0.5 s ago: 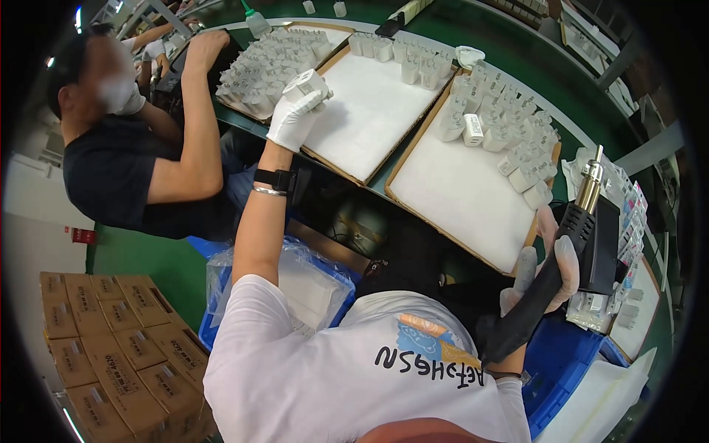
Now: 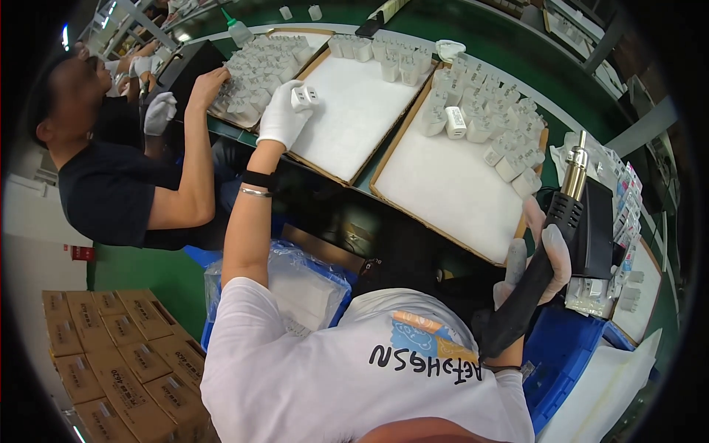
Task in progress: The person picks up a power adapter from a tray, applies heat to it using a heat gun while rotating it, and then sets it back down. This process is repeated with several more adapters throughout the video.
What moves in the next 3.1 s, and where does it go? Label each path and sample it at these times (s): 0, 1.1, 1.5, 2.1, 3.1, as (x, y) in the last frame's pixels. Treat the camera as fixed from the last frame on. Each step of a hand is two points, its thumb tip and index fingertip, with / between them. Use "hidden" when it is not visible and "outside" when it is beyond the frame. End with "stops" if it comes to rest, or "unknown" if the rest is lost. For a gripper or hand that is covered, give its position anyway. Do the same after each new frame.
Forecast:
black heat gun: (551, 246) (570, 255) (571, 265) (584, 271) (587, 279)
white power adapter: (299, 100) (306, 108) (309, 118) stops
film-wrapped white power adapter: (431, 121) (431, 121) (431, 121) (431, 121) (425, 146)
left hand: (309, 107)/(296, 84) (321, 116)/(304, 86) (321, 124)/(305, 98) (392, 133)/(381, 110) (423, 138)/(414, 128)
right hand: (512, 259)/(553, 233) (533, 252)/(574, 241) (553, 262)/(584, 248) (569, 282)/(604, 256) (583, 299)/(610, 258)

